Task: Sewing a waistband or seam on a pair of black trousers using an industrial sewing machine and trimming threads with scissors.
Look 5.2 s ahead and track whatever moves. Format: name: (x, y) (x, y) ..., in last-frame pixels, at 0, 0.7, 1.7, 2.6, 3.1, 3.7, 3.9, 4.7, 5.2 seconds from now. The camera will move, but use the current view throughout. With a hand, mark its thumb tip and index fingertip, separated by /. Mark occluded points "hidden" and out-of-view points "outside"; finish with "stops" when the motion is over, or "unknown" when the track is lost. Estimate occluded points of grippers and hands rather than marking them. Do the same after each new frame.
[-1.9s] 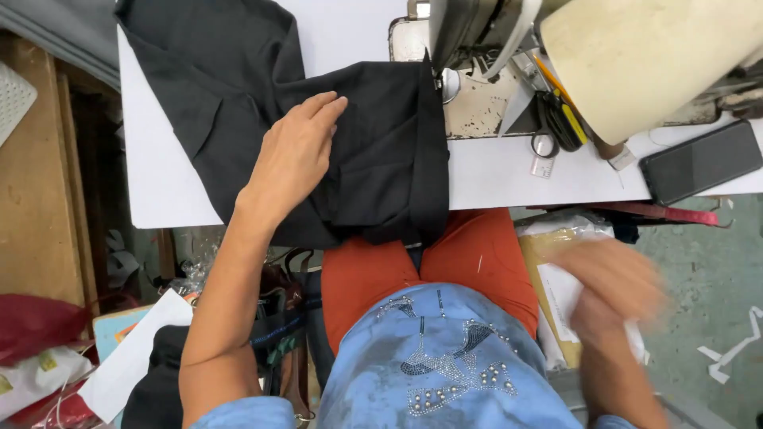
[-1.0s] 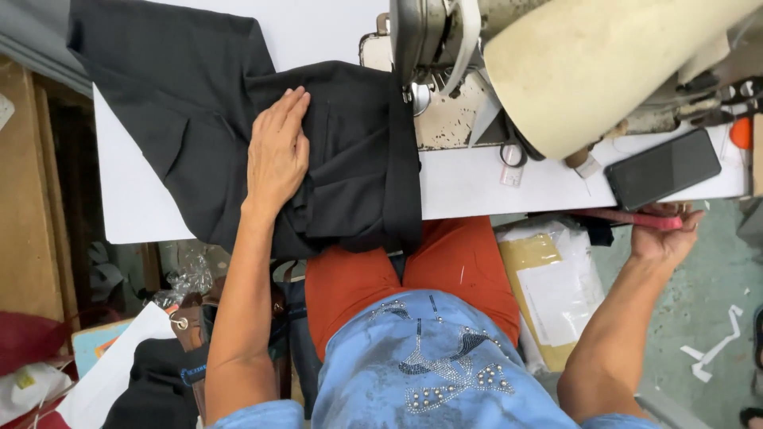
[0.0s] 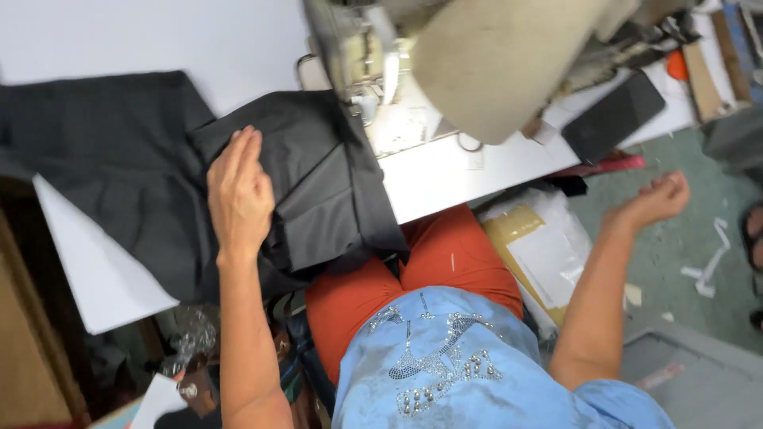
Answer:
black trousers: (224, 191) (237, 186) (237, 182) (228, 191) (233, 196) (232, 200) (234, 203) (240, 216) (237, 217)
left hand: (253, 164)/(260, 135) (257, 161)/(263, 130) (256, 160)/(263, 130) (344, 166)/(370, 149) (337, 152)/(345, 164) (279, 195)/(274, 179) (276, 195)/(270, 179) (271, 181)/(267, 169) (268, 180)/(266, 169)
right hand: (669, 179)/(669, 174) (588, 120)/(645, 127) (593, 131)/(642, 133) (387, 240)/(379, 233) (401, 248)/(391, 233) (400, 256)/(389, 262) (396, 280)/(388, 274) (423, 287)/(438, 292) (424, 293)/(417, 290)

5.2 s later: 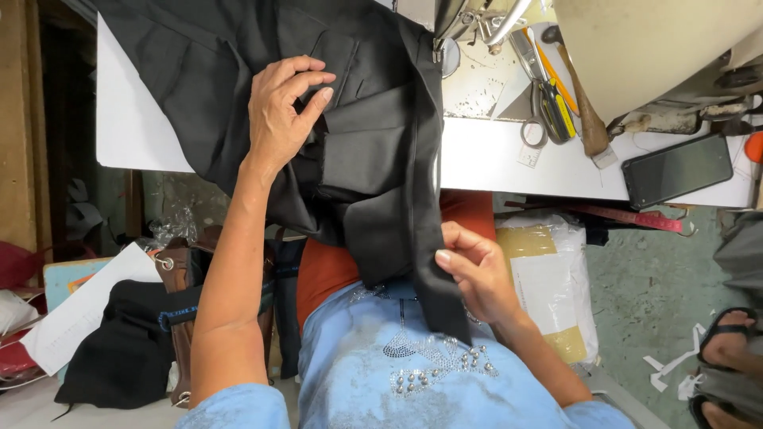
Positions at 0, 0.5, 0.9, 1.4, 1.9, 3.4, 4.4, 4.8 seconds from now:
black trousers: (291, 110) (290, 112) (294, 110) (306, 104) (316, 107) (287, 88) (284, 81) (283, 81)
left hand: (331, 91)/(331, 80) (326, 90)/(329, 81) (328, 89)/(329, 79) (327, 78)/(328, 69) (324, 64)/(327, 54) (390, 92)/(391, 106) (401, 61)/(423, 59) (406, 78)/(419, 47)
right hand: (441, 256)/(433, 252) (452, 222)/(435, 223) (454, 150)/(431, 144) (453, 147)/(438, 149) (447, 151)/(440, 156) (451, 147)/(436, 152) (446, 111)/(431, 94) (445, 104)/(430, 82)

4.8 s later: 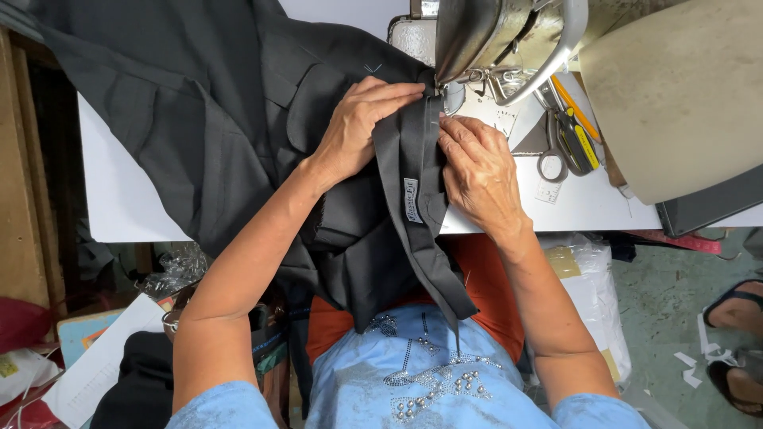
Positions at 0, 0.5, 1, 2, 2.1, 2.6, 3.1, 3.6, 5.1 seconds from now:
left hand: (409, 123)/(421, 91) (414, 117)/(428, 105) (409, 118)/(430, 109) (412, 121)/(431, 107) (409, 120)/(431, 107) (415, 124)/(435, 108) (421, 132)/(436, 110) stops
right hand: (455, 150)/(437, 129) (459, 158)/(443, 136) (463, 155)/(447, 138) (457, 120)/(456, 102) (452, 122)/(449, 103) (452, 121)/(444, 120) (452, 117)/(444, 119) (458, 118)/(445, 119) (490, 117)/(466, 100)

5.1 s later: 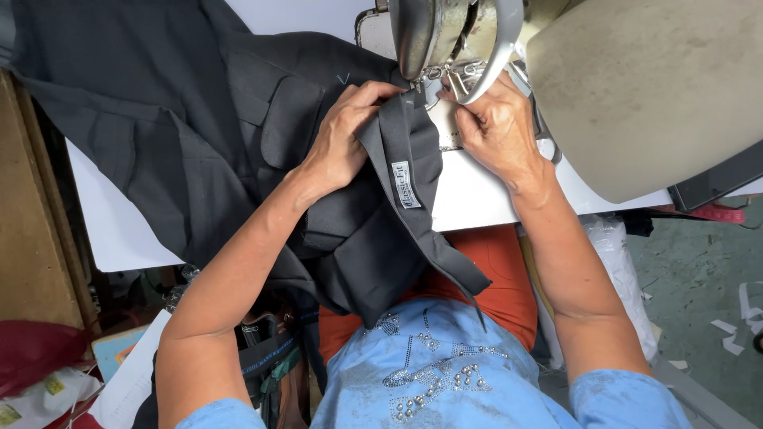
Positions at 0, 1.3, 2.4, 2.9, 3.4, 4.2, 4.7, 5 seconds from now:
left hand: (384, 121)/(407, 111) (384, 132)/(402, 109) (391, 129)/(410, 104) (388, 130)/(411, 101) (385, 126)/(410, 99) (388, 121)/(413, 90) (351, 98)/(301, 29) unknown
right hand: (471, 106)/(443, 92) (437, 116)/(421, 118) (446, 109)/(429, 112) (439, 115)/(421, 118) (442, 112)/(424, 113) (443, 109)/(421, 108) (440, 105)/(417, 108) (430, 108)/(418, 110)

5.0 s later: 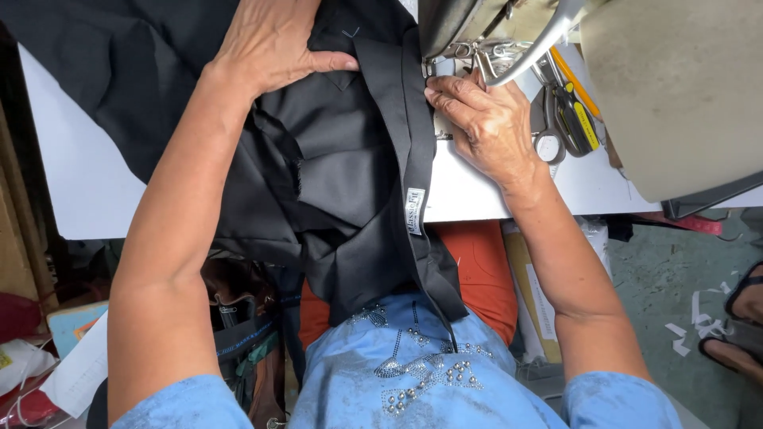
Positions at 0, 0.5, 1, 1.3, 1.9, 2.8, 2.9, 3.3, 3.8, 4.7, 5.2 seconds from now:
right hand: (440, 95)/(427, 95) (445, 96)/(428, 95) (474, 96)/(434, 89) (483, 97)/(448, 85) (454, 103)/(440, 114) (454, 106)/(433, 104) (449, 107)/(429, 103) (447, 105)/(430, 102) (444, 110)/(432, 105) (445, 98)/(431, 89) (446, 90)/(431, 82)

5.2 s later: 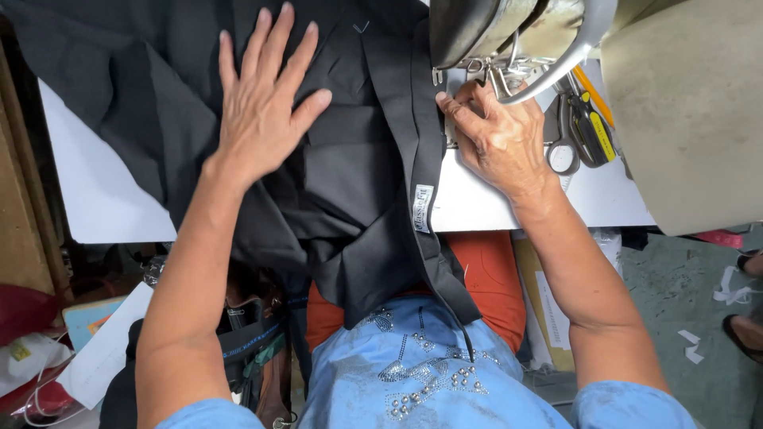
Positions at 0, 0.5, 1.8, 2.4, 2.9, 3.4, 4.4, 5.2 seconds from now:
black trousers: (269, 126) (285, 118) (274, 117) (271, 115) (272, 113) stops
right hand: (455, 101)/(439, 93) (452, 101)/(440, 93) (455, 96)/(447, 100) (458, 159)/(437, 145) (460, 159)/(435, 142) (457, 158)/(437, 149) (480, 152)/(456, 151) (467, 149)/(450, 147)

